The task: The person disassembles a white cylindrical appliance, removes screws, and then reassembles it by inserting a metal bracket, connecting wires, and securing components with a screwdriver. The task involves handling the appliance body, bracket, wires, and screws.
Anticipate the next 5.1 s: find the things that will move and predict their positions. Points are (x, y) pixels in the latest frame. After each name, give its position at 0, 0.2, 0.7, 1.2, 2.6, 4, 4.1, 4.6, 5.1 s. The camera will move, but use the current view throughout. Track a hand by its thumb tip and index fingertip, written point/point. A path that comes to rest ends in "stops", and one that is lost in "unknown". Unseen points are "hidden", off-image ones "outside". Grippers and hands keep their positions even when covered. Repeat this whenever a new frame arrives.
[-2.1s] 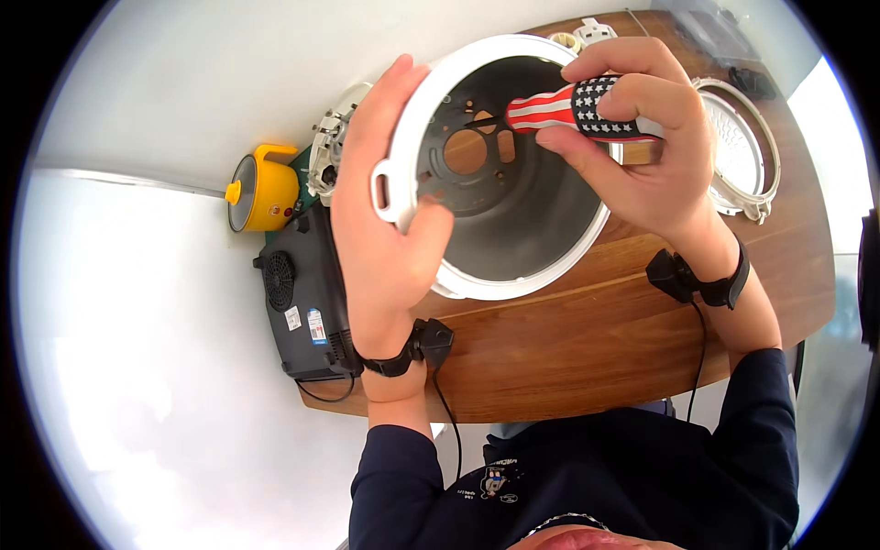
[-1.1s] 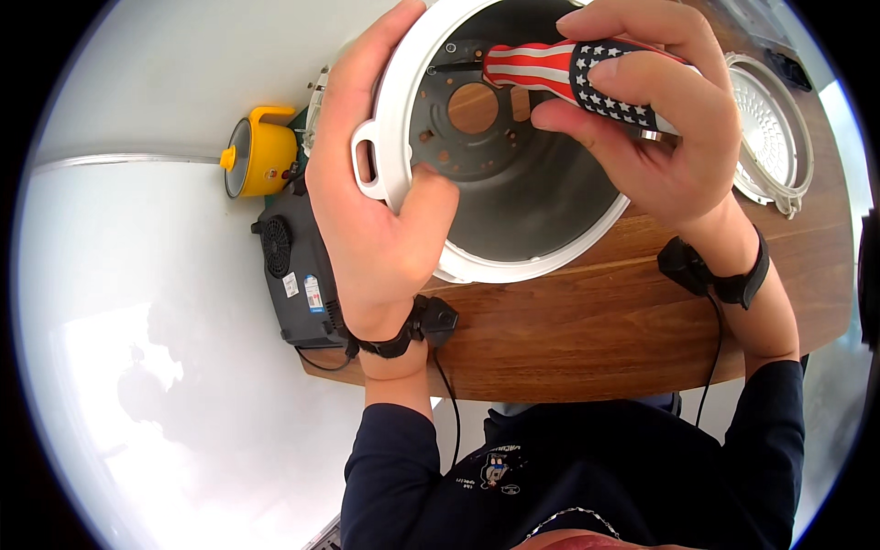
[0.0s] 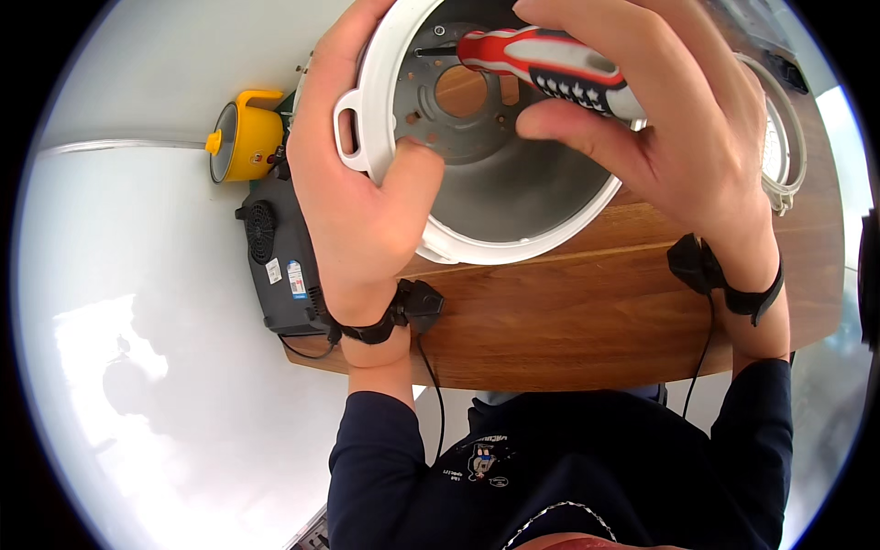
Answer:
white cylindrical rice cooker body: (495, 121) (506, 118) (503, 120) (499, 119) (507, 123) (522, 123) stops
stars-and-stripes screwdriver: (523, 58) (524, 48) (536, 46) (535, 42) (540, 42) (545, 53) (548, 47) (579, 37) (585, 40)
left hand: (534, 98)/outside (501, 119)/outside (435, 142)/outside (418, 141)/outside (439, 145)/outside (444, 154)/outside (441, 152)/outside (450, 156)/outside (442, 153)/outside
right hand: (579, 61)/outside (561, 71)/outside (548, 106)/outside (553, 114)/(584, 6) (557, 131)/(584, 54) (568, 128)/(605, 69) (569, 127)/(606, 69) (604, 76)/(651, 26) (605, 61)/(667, 23)

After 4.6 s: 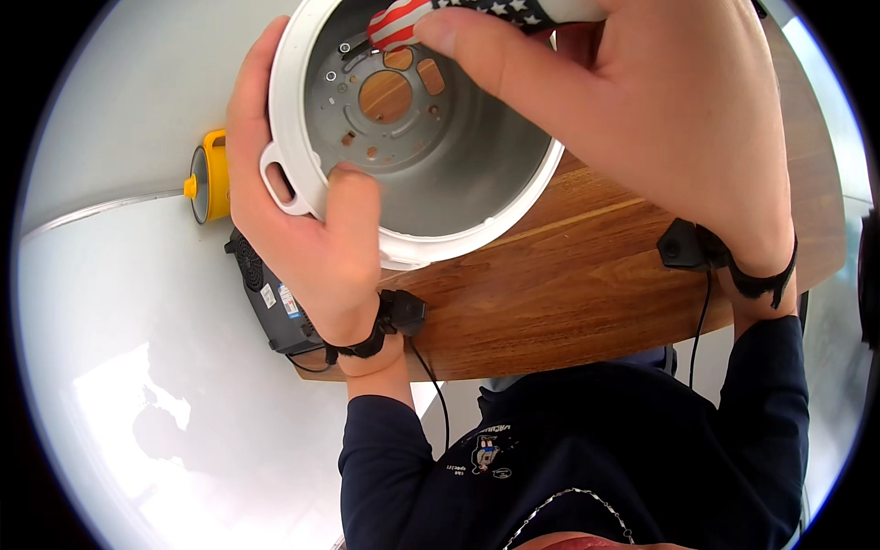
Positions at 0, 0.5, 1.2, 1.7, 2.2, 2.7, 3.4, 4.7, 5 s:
stars-and-stripes screwdriver: (424, 16) (419, 19) (414, 33) hidden hidden hidden (420, 20) (409, 29) (392, 30)
left hand: (353, 167)/(286, 34) (346, 166)/(278, 35) (345, 167)/(278, 37) (359, 174)/(291, 35) (370, 171)/(298, 31) unknown
right hand: (469, 44)/outside (453, 30)/outside (461, 51)/outside unknown

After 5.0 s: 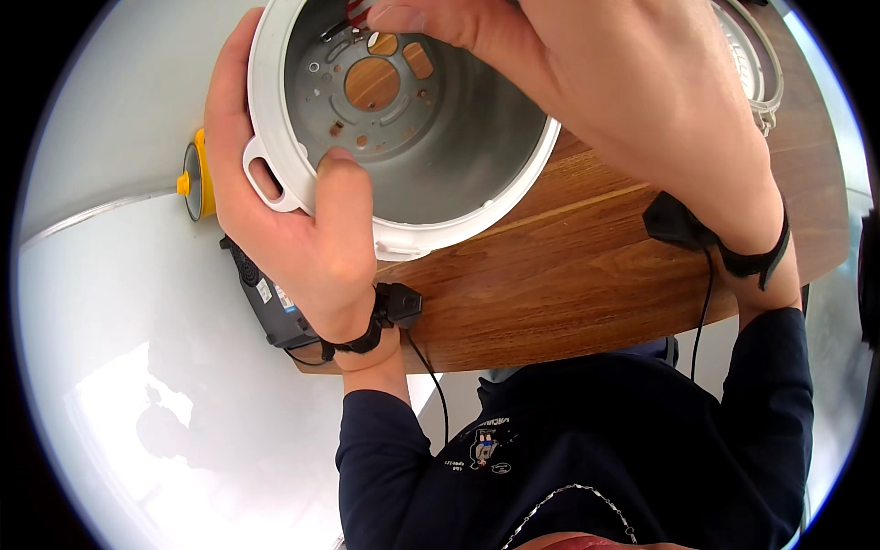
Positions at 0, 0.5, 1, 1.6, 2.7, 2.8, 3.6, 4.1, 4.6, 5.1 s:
white cylindrical rice cooker body: (404, 110) (397, 114) (395, 107) (421, 107) (411, 107) (412, 107) (386, 87) (406, 88) (450, 47) (423, 34)
stars-and-stripes screwdriver: (360, 12) (359, 11) (364, 11) (356, 17) outside outside outside hidden hidden hidden
left hand: (339, 157)/(258, 27) (339, 159)/(260, 25) (326, 152)/(250, 26) (349, 160)/(271, 20) (340, 156)/(276, 20) (341, 155)/(277, 20) (310, 144)/(245, 27) (283, 135)/(248, 43) (286, 116)/(267, 29) (299, 116)/(297, 30)
right hand: (419, 100)/(449, 27) (410, 102)/(441, 27) (403, 95)/(437, 21) (394, 78)/(431, 2) (386, 79)/(431, 2) (384, 78)/(430, 2) outside unknown

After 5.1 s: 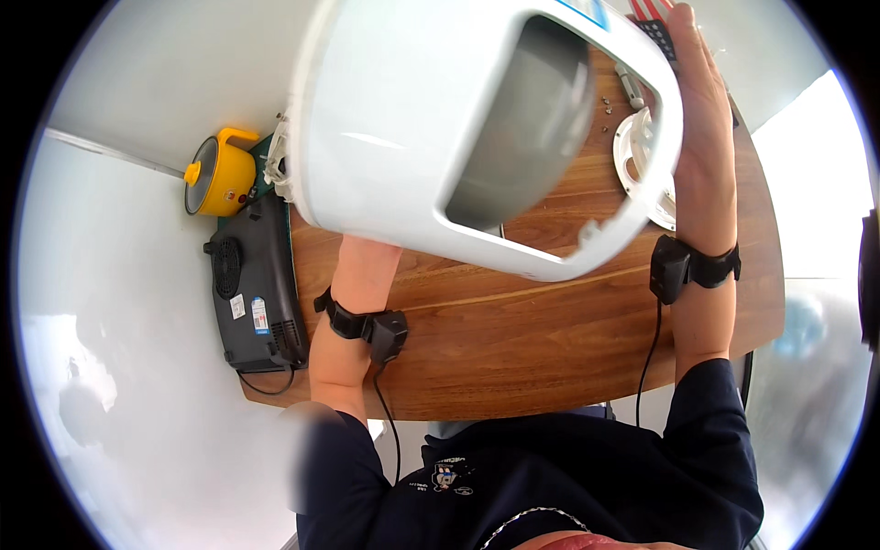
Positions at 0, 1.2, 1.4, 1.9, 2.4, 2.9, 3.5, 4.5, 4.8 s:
white cylindrical rice cooker body: (474, 131) (452, 107) (454, 113) (465, 134) (475, 140) (489, 135) (497, 138) (508, 133) (512, 131)
stars-and-stripes screwdriver: (652, 21) hidden hidden (630, 41) (614, 50) (591, 61) (584, 49) (575, 33) (579, 22)
left hand: (364, 160)/(378, 83) (344, 147)/(334, 97) (352, 143)/(342, 90) (378, 146)/(376, 91) (390, 148)/(388, 88) (385, 124)/(391, 85) (403, 127)/(423, 115) (412, 123)/(440, 115) (408, 118)/(442, 105)
right hand: (690, 3)/(637, 4) outside/(631, 1) (662, 1)/(624, 5) (651, 5)/(620, 7) (627, 8)/(599, 15) (590, 22)/(575, 23) (563, 37)/(568, 25) (579, 44)/(586, 28) (603, 37)/(599, 31)

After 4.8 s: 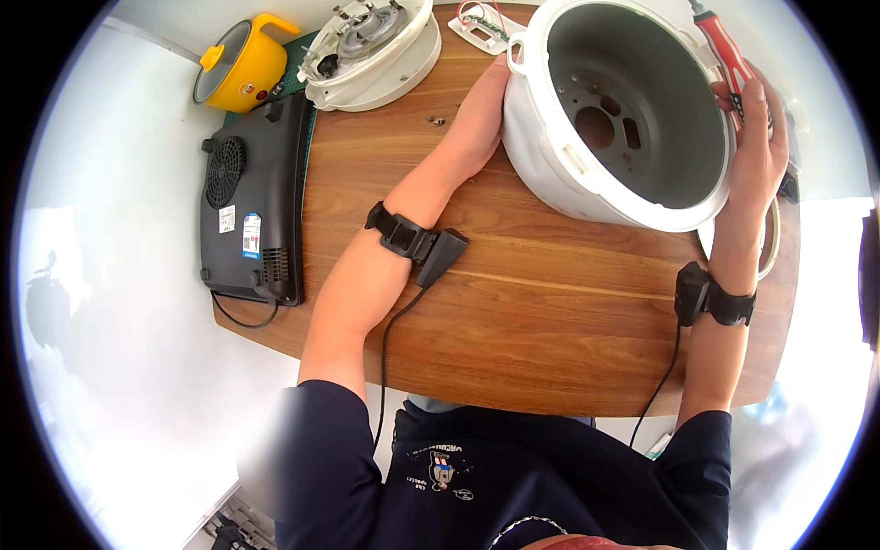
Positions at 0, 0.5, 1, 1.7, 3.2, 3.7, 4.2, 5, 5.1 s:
white cylindrical rice cooker body: (619, 117) (608, 117) (636, 133) (642, 139) (616, 155) (564, 177) (566, 158) stops
stars-and-stripes screwdriver: (726, 52) (714, 47) (751, 56) (754, 61) (756, 110) (661, 53) (667, 54) (658, 48) (643, 47)
left hand: (506, 55)/(542, 57) (505, 55)/(538, 59) (506, 55)/(565, 66) (492, 61)/(561, 74) outside/(475, 13) (436, 166)/(449, 120) (416, 129)/(429, 30) (342, 83)/(393, 61) (353, 136)/(400, 100)
right hand: (749, 81)/(736, 68) (740, 76)/(730, 64) (779, 85)/(762, 67) (790, 98)/(760, 70) (786, 102)/(750, 84) (699, 88)/(665, 68) (698, 85)/(672, 69) (685, 70)/(652, 68) (673, 70)/(639, 66)

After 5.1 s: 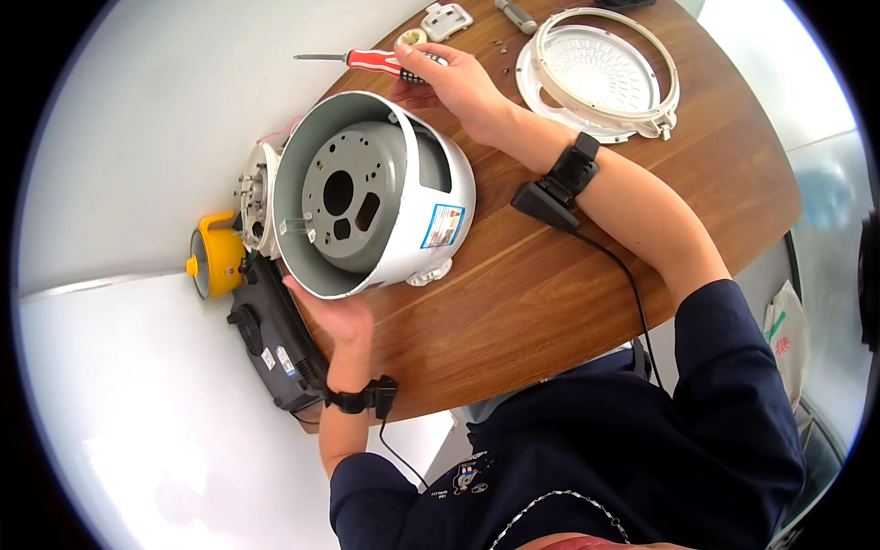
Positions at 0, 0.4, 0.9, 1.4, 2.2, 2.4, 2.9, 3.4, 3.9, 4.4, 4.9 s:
white cylindrical rice cooker body: (374, 194) (348, 183) (351, 182) (366, 176) (361, 191) stops
stars-and-stripes screwdriver: (373, 60) (384, 71) (390, 73) (357, 55) (362, 52) (366, 53) (421, 51) (461, 71) hidden hidden hidden
round metal heating plate with bracket: (256, 192) (256, 192) (256, 192) (256, 192) (256, 192) (256, 192) (257, 192) (223, 202) (212, 263) (220, 306) (202, 259)
left hand: (276, 277)/(294, 231) (265, 235)/(285, 188) (303, 210)/(311, 183) (302, 194)/(314, 176) (243, 209)/(228, 214) (260, 206)/(246, 208) (245, 204)/(246, 205) (211, 210)/(211, 211) (198, 245)/(196, 242) (187, 265)/(155, 249) (167, 315)/(176, 262)
right hand: (401, 50)/(394, 68) (408, 55)/(406, 70) (412, 62)/(407, 67) (447, 52)/(433, 53) (448, 45)/(432, 51) (448, 45)/(431, 51) (437, 50)/(437, 48) (435, 80)/(430, 62) (443, 43)/(443, 37) (214, 248)/(201, 234) (197, 221)/(198, 204)

